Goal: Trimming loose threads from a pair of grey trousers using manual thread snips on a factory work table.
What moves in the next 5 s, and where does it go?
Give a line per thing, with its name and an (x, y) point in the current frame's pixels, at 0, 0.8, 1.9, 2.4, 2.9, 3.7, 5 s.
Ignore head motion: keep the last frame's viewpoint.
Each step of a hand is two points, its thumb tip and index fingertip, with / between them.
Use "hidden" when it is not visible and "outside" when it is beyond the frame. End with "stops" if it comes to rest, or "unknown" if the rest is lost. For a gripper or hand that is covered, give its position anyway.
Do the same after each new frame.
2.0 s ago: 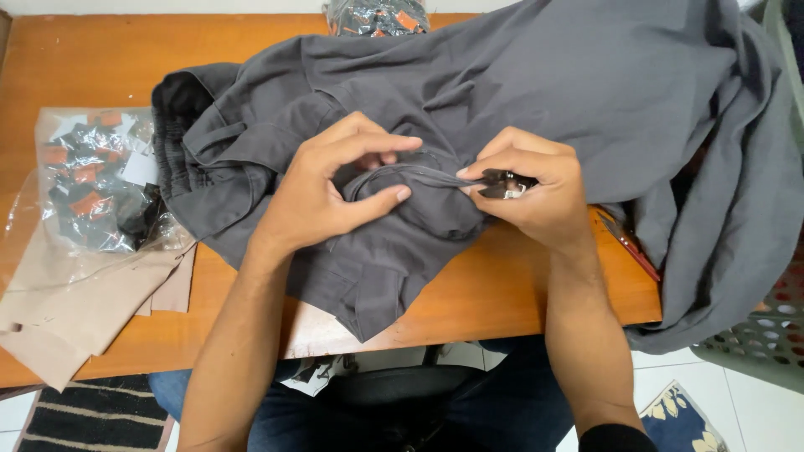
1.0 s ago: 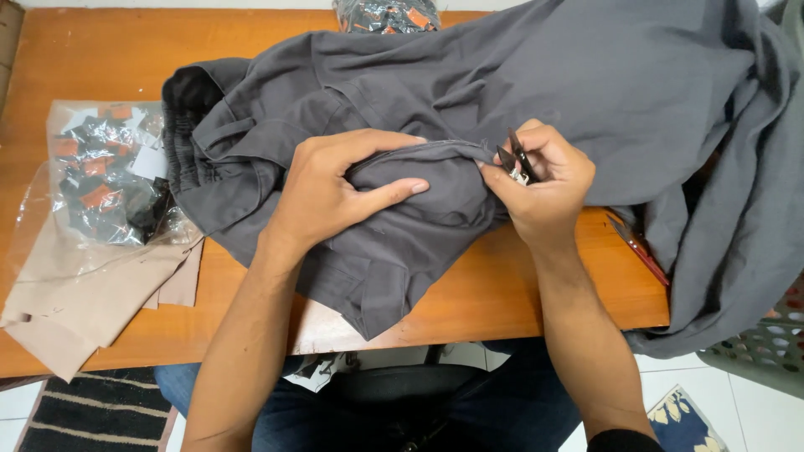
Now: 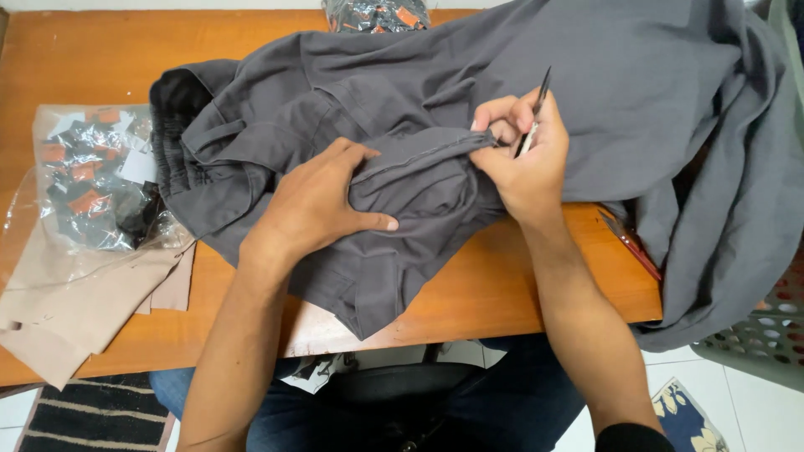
grey trousers: (490, 132) (492, 125) (497, 107) stops
black and white thread snips: (533, 118) (507, 125) (477, 154) (479, 136) (469, 153) (465, 142) (472, 159)
left hand: (392, 228)/(375, 162) (402, 296)/(321, 191) (403, 199)/(399, 167) (400, 194)/(401, 174) (386, 180)/(391, 180) (385, 167)/(393, 161) (395, 180)/(396, 172)
right hand: (468, 140)/(521, 125) (458, 154)/(500, 136) (424, 184)/(461, 161) (423, 176)/(466, 148) (412, 187)/(457, 163) stops

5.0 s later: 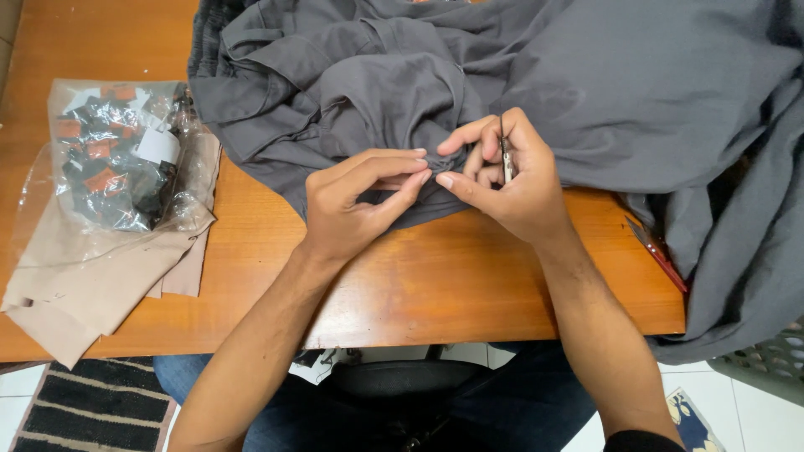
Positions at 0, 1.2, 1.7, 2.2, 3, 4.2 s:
black and white thread snips: (506, 156) (585, 101) (584, 94) (607, 130) (523, 164) (423, 223)
left hand: (424, 174)/(426, 165) (353, 134)/(363, 97) (350, 144)/(350, 153) (377, 137)/(382, 139) (369, 132)/(372, 147) (299, 153)/(294, 164)
right hand: (443, 178)/(486, 154) (541, 137)/(573, 117) (540, 121)/(570, 113) (554, 97)/(602, 128) (464, 141)/(480, 132) (395, 225)/(372, 206)

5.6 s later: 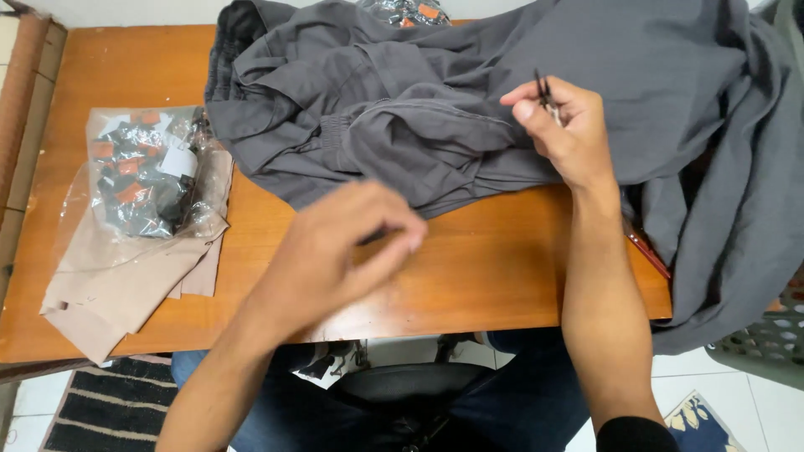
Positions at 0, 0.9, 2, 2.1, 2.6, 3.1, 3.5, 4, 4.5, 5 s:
grey trousers: (515, 119) (511, 106) (497, 109) (501, 109) (497, 111) (491, 110) stops
black and white thread snips: (548, 100) (471, 162) (492, 169) (480, 175) (477, 185) (468, 186) (462, 187) (493, 155) (482, 187) (463, 192)
left hand: (413, 234)/(417, 240) (407, 193)/(402, 148) (416, 189)/(409, 192) (417, 189)/(412, 193) (421, 190)/(419, 190) (423, 191)/(421, 187) (422, 190)/(420, 189) (392, 264)/(392, 259) (414, 211)/(420, 175) (411, 190)/(411, 194)
right hand: (520, 102)/(508, 102) (429, 183)/(434, 168) (464, 178)/(451, 164) (459, 188)/(446, 173) (454, 201)/(445, 188) (446, 200)/(439, 193) (446, 196)/(442, 195) (471, 160)/(468, 148) (449, 211)/(454, 178) (445, 198)/(452, 179)

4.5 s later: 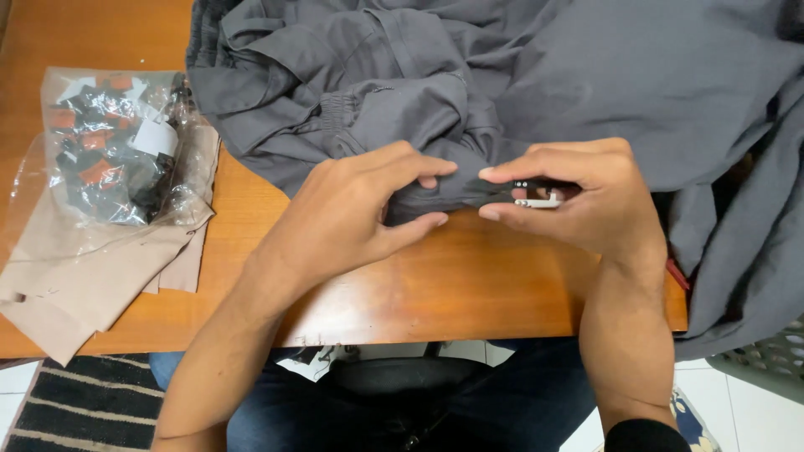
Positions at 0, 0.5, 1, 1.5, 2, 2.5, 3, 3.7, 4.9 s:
black and white thread snips: (521, 192) (497, 196) (496, 201) (497, 201) (481, 195) (489, 170) (510, 167) (510, 180) (505, 191)
left hand: (438, 216)/(450, 174) (436, 190)/(437, 197) (439, 193)/(436, 202) (442, 185)/(445, 194) (439, 189)/(439, 193) (447, 163)/(444, 153) (444, 167)/(440, 148) (457, 179)/(454, 176) (456, 178)/(455, 185)
right hand: (479, 217)/(488, 179) (474, 201)/(485, 180) (474, 202)/(489, 183) (474, 202)/(492, 184) (476, 192)/(490, 182) (471, 165)/(494, 155) (464, 171)/(462, 162) (480, 191)/(477, 156) (480, 197)/(490, 178)

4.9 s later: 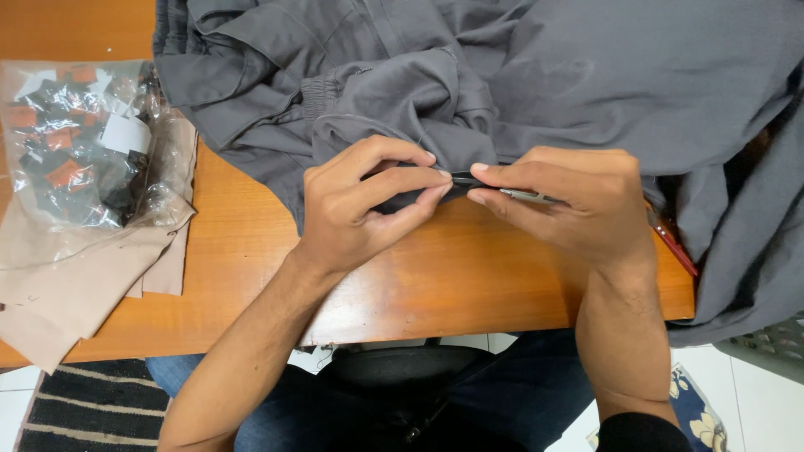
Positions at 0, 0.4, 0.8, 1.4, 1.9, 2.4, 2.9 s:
black and white thread snips: (496, 186) (527, 175) (513, 178) (499, 186) stops
left hand: (442, 173)/(441, 181) (446, 190)/(441, 200) (426, 171)/(427, 137) (406, 169)/(422, 139) (395, 178)/(407, 126) (386, 158)/(397, 172) (379, 162)/(409, 151)
right hand: (470, 193)/(479, 172) (490, 178)/(508, 146) (461, 194)/(476, 147) (479, 173)/(469, 179) (500, 174)/(478, 184) (464, 188)/(474, 184) (492, 161)/(478, 175)

